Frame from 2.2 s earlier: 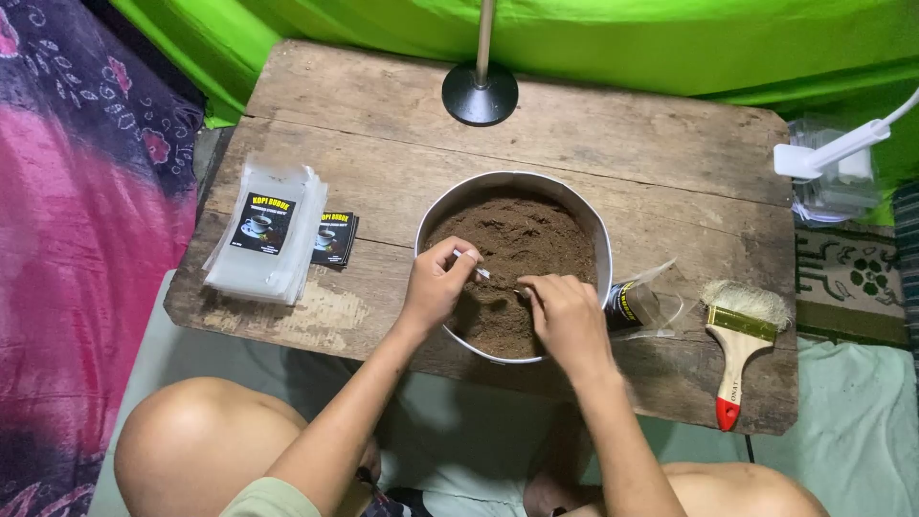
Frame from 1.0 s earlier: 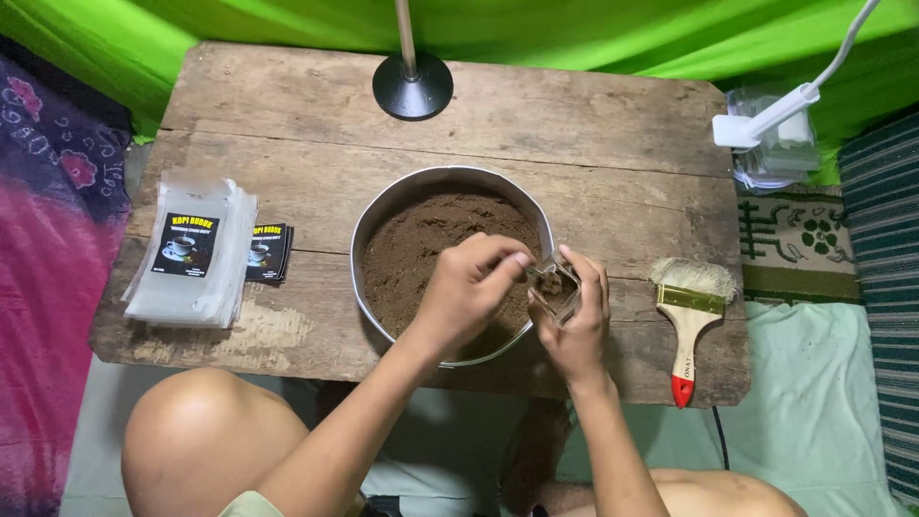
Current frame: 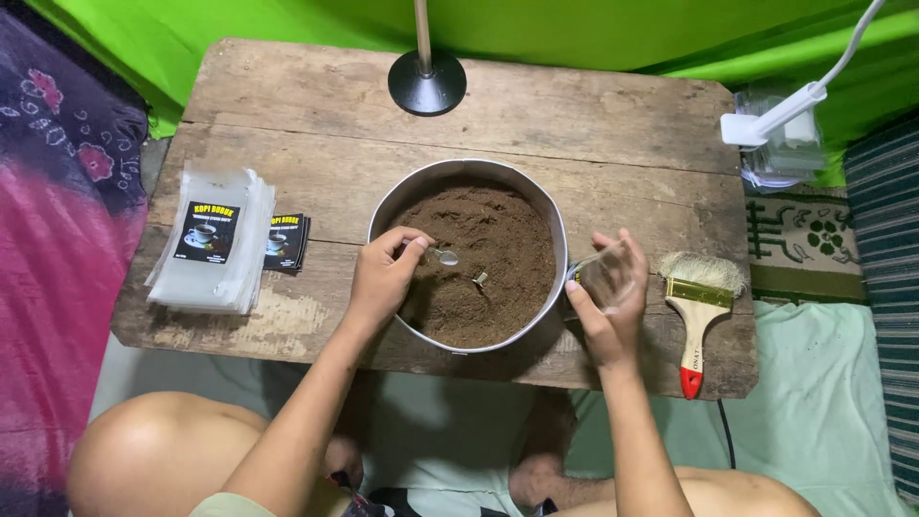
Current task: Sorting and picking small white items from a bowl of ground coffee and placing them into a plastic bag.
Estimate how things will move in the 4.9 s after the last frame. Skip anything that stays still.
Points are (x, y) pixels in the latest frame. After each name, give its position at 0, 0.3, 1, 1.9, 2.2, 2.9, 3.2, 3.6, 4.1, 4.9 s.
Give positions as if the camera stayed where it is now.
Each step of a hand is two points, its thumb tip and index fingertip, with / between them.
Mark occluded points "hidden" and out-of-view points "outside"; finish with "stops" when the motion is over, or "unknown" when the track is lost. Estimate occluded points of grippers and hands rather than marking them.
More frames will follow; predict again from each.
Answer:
left hand: (422, 244)/(433, 244) (437, 255)/(446, 250) (456, 273)/(459, 265) (445, 261)/(447, 260) (450, 269)/(448, 272) (447, 261)/(443, 270) (448, 267)/(445, 273) (463, 298)/(447, 303) (469, 282)/(462, 289) (464, 264)/(465, 266)
right hand: (564, 281)/(622, 231) (565, 289)/(618, 237) (480, 290)/(487, 243) (484, 265)/(478, 254) (478, 268)/(476, 265) (484, 256)/(481, 256) (490, 276)/(489, 274) (492, 289)/(498, 288) (482, 265)/(481, 267) (490, 244)/(486, 244)

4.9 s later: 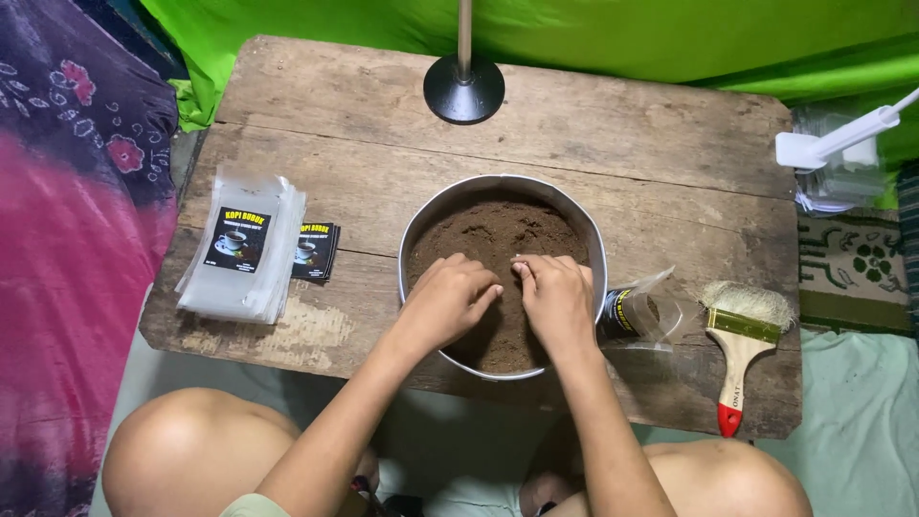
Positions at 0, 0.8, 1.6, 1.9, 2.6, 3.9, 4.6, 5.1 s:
small metal spoon: hidden hidden (494, 233) (501, 261) hidden (468, 260) hidden hidden
small metal spoon with bent handle: hidden (511, 290) (518, 236) (511, 251) hidden (518, 271) (512, 309) (510, 302)
left hand: (494, 291)/(494, 291) (469, 287)/(469, 282) (487, 244)/(491, 241) (491, 275)/(494, 270) (471, 331)/(461, 335) (473, 275)/(475, 272) (480, 290)/(481, 289) (485, 316)/(478, 321)
right hand: (520, 268)/(515, 267) (521, 289)/(512, 284) (526, 244)/(518, 234) (521, 263)/(512, 261) (515, 332)/(507, 323) (529, 280)/(526, 274) (529, 309)/(519, 305) (518, 311)/(511, 303)

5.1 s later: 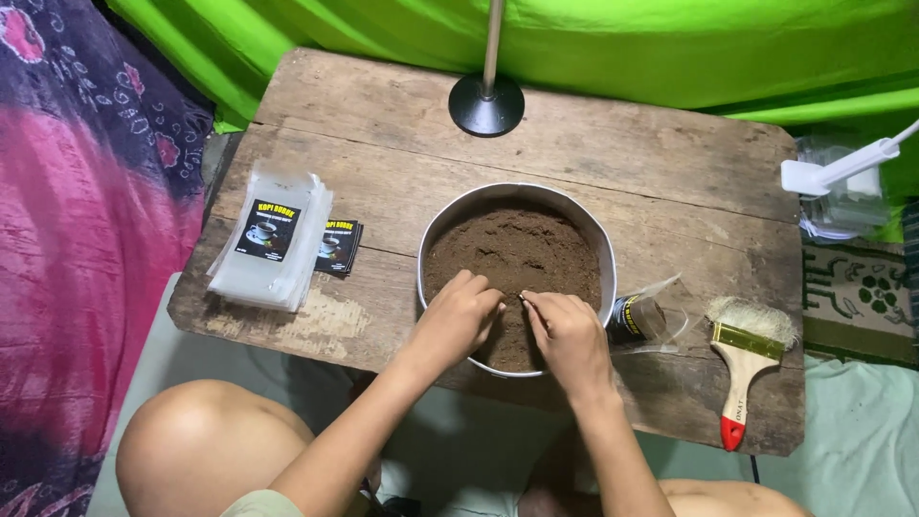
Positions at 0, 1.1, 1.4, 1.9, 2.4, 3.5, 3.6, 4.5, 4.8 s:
small metal spoon: hidden hidden hidden hidden (480, 307) (483, 221) (484, 222) hidden hidden
small metal spoon with bent handle: (521, 297) (536, 234) (522, 250) (514, 298) (513, 307) (522, 239) (527, 236) (508, 289) (505, 305)
left hand: (497, 309)/(491, 314) (482, 229)/(484, 226) (488, 249)/(494, 247) (486, 306)/(490, 300) (478, 322)/(481, 323) (476, 232)/(483, 223) (482, 236)/(485, 228) (483, 293)/(484, 288) (476, 312)/(468, 313)
right hand: (529, 306)/(522, 298) (536, 252)/(533, 244) (525, 263)/(518, 257) (526, 314)/(518, 307) (521, 331)/(510, 321) (528, 256)/(523, 245) (529, 255)/(526, 242) (518, 311)/(510, 300) (518, 328)/(509, 318)

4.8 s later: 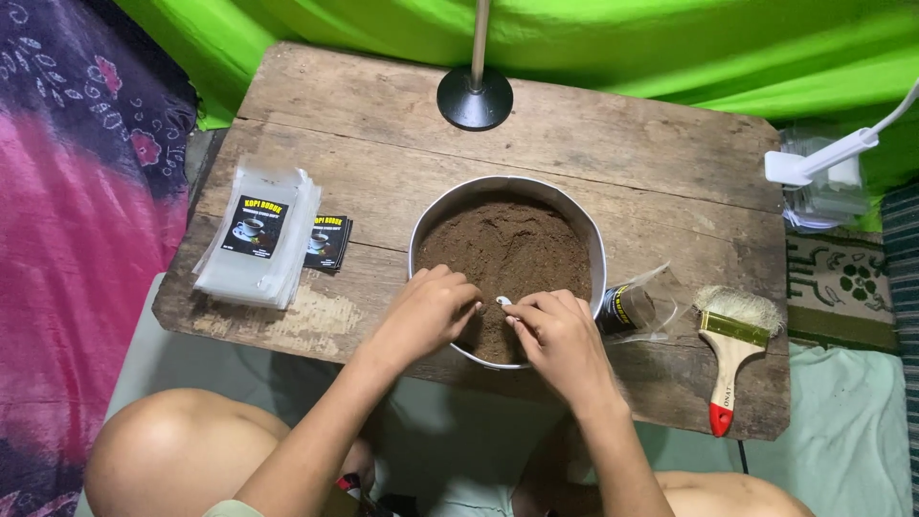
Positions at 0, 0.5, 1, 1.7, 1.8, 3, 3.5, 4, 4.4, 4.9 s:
small metal spoon with bent handle: (503, 302) (504, 319) (506, 319) (506, 293) (506, 289) (507, 246) (527, 264) (530, 286) (533, 306) (527, 331)
left hand: (474, 309)/(466, 309) (470, 326)/(461, 331) (475, 319)/(474, 321) (479, 294)/(479, 294) (484, 284)/(480, 284) (492, 245)/(486, 250) (470, 257)/(461, 262) (462, 291)/(455, 296) (474, 308)/(460, 313) (477, 296)/(462, 304)
right hand: (516, 324)/(507, 315) (514, 337)/(506, 332) (510, 322)/(505, 316) (515, 304)/(508, 295) (515, 297)/(508, 288) (518, 259)/(511, 252) (531, 274)/(527, 270) (541, 304)/(538, 303) (536, 309)/(537, 305) (537, 312)/(538, 314)

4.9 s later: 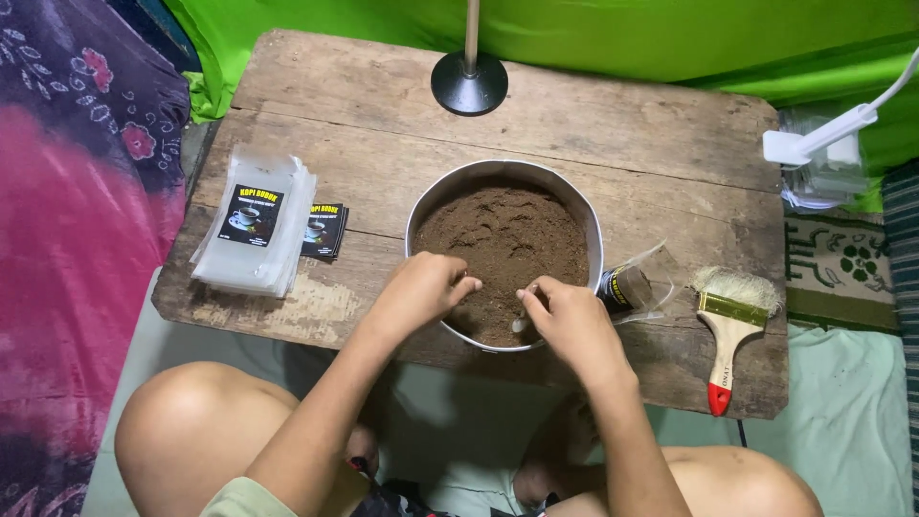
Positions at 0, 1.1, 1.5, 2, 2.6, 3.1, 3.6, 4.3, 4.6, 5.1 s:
small metal spoon with bent handle: (520, 319) (524, 300) (504, 278) (510, 266) (517, 252) (510, 300) (519, 241) (515, 256) (501, 265) (500, 264)
left hand: (469, 285)/(455, 294) (463, 270)/(455, 278) (492, 276)/(492, 279) (462, 278)/(452, 285) (481, 235)/(478, 243) (482, 284)/(478, 289) (481, 240)/(486, 240) (473, 251)/(479, 255) (468, 242)/(477, 251) (469, 239)/(478, 250)
right hand: (529, 300)/(531, 302) (531, 284)/(537, 286) (513, 276)/(515, 274) (532, 281)/(538, 286) (533, 245)/(534, 248) (517, 284)/(519, 285) (532, 241)/(530, 240) (530, 258)/(521, 257) (525, 265)/(514, 266) (522, 265)/(511, 264)

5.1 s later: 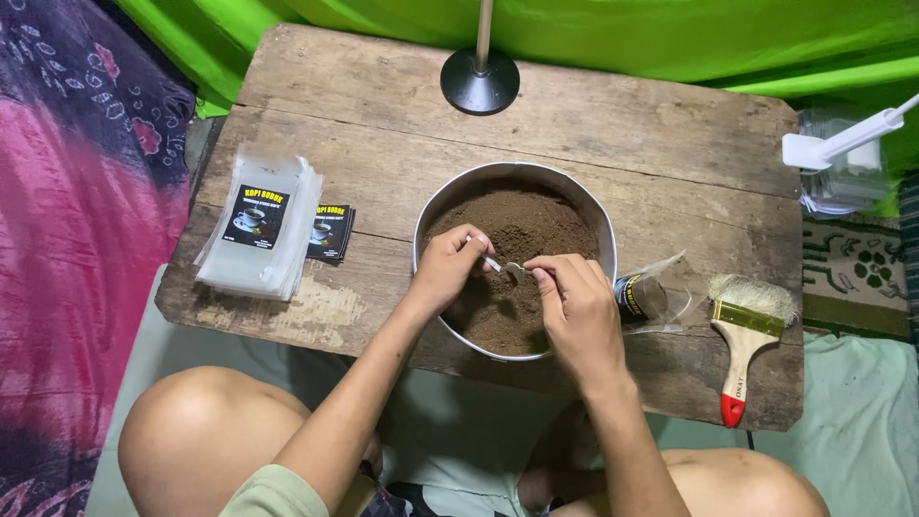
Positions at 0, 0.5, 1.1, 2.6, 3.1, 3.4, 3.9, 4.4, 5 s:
small metal spoon: (492, 263) (485, 256) (529, 233) (562, 242) (487, 250) hidden hidden hidden hidden
small metal spoon with bent handle: (515, 270) (525, 276) (528, 276) (528, 276) (528, 276) (528, 276) (528, 276) (531, 229) (527, 265)
left hand: (481, 242)/(490, 253) (477, 237)/(487, 248) (521, 209)/(532, 222) (539, 220)/(552, 228) (482, 235)/(488, 243) (482, 265)/(484, 259) (485, 265)/(483, 262) (474, 219)/(478, 212) (489, 263)/(488, 265)
right hand: (538, 271)/(526, 270) (527, 282)/(528, 262) (639, 325)/(741, 302) (618, 303)/(685, 257) (604, 307)/(669, 260) (662, 317)/(797, 262) (538, 297)/(543, 258) (532, 243)/(525, 233) (532, 272)/(528, 266)

